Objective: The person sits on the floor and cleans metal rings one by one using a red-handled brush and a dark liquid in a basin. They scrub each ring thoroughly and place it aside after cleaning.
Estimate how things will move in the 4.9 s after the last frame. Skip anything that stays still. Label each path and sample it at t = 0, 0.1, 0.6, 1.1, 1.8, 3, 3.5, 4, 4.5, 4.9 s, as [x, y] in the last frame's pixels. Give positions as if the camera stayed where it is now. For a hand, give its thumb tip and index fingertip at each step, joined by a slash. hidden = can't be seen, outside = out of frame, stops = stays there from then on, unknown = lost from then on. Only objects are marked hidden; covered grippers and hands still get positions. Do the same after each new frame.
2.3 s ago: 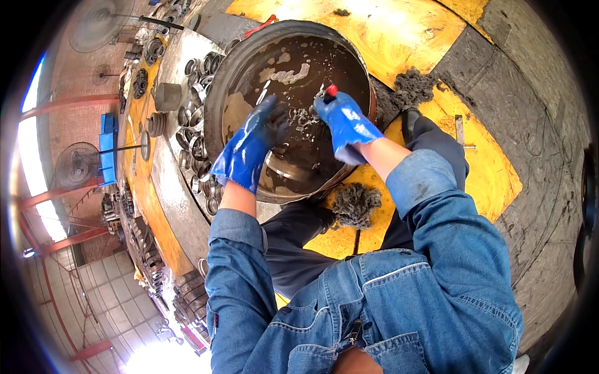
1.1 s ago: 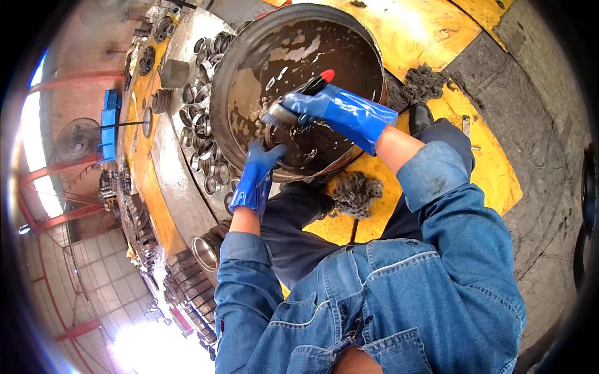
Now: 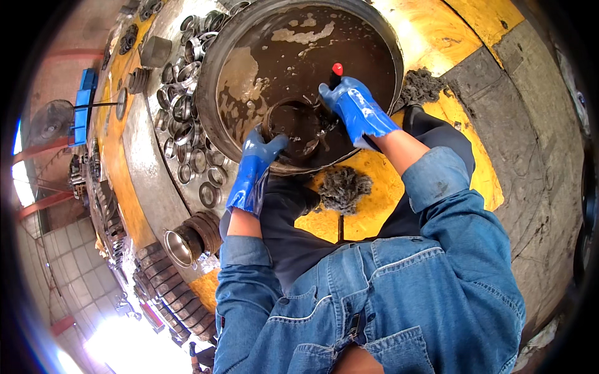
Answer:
red-handled brush: [332, 93] [335, 93] [294, 147] [341, 106] [329, 119] [319, 119] [316, 120] [329, 126] [322, 116] [320, 117]
left hand: [284, 135]/[278, 128] [279, 122]/[279, 124] [263, 121]/[270, 124] [268, 118]/[278, 119] [280, 115]/[285, 125] [291, 111]/[286, 122] stops
right hand: [319, 86]/[332, 93] [322, 86]/[334, 93] [285, 152]/[279, 145] [338, 108]/[339, 101] [317, 124]/[324, 119] [314, 109]/[306, 99] [298, 125]/[307, 126] [319, 129]/[331, 126] [306, 114]/[310, 120] [315, 119]/[323, 109]

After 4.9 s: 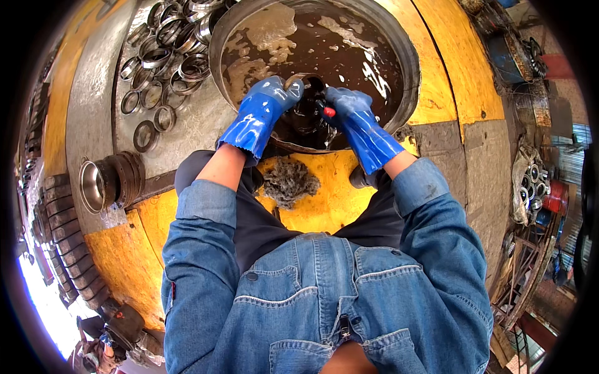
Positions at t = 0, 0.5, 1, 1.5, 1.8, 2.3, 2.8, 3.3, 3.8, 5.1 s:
red-handled brush: [323, 107] [328, 107] [329, 106] [302, 112] [335, 108] [305, 107] [327, 105] [341, 109] [322, 105] [305, 108]
large metal ring: [303, 99] [305, 99] [316, 97] [313, 100] [321, 98] [309, 100] [313, 99] [318, 99] [318, 99] [307, 101]
left hand: [301, 84]/[281, 92] [300, 87]/[280, 94] [300, 100]/[271, 87] [303, 90]/[284, 81] [302, 109]/[267, 103] [289, 91]/[266, 86] [290, 95]/[267, 89] [296, 108]/[264, 100] [296, 95]/[270, 83] [287, 89]/[265, 83]
right hand: [319, 105]/[328, 101] [316, 108]/[322, 109] [323, 105]/[314, 117] [305, 117]/[310, 116] [326, 106]/[318, 118] [302, 114]/[307, 114] [318, 109]/[315, 118] [332, 106]/[320, 117] [316, 111]/[315, 116] [306, 114]/[310, 116]

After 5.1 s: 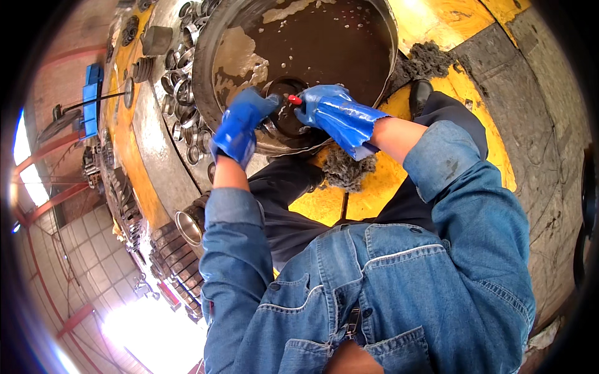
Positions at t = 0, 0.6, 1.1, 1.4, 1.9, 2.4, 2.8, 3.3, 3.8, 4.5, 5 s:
red-handled brush: [298, 107] [300, 103] [312, 95] [301, 100] [299, 103] [347, 91] [360, 81] [357, 85] [363, 84] stops
large metal ring: [287, 104] [286, 103] [285, 103] [289, 102] [290, 101] [281, 123] stops
left hand: [276, 98]/[261, 101] [276, 104]/[263, 102] [277, 115]/[256, 112] [281, 102]/[259, 95] [281, 107]/[273, 117] [258, 123]/[265, 115] [267, 126]/[278, 117] [279, 111]/[287, 111] stops
right hand: [299, 112]/[311, 109] [298, 109]/[310, 104] [301, 105]/[307, 113] [298, 113]/[311, 110] [302, 112]/[310, 103] [337, 91]/[349, 87] [346, 85]/[357, 82] [347, 87]/[358, 84] stops

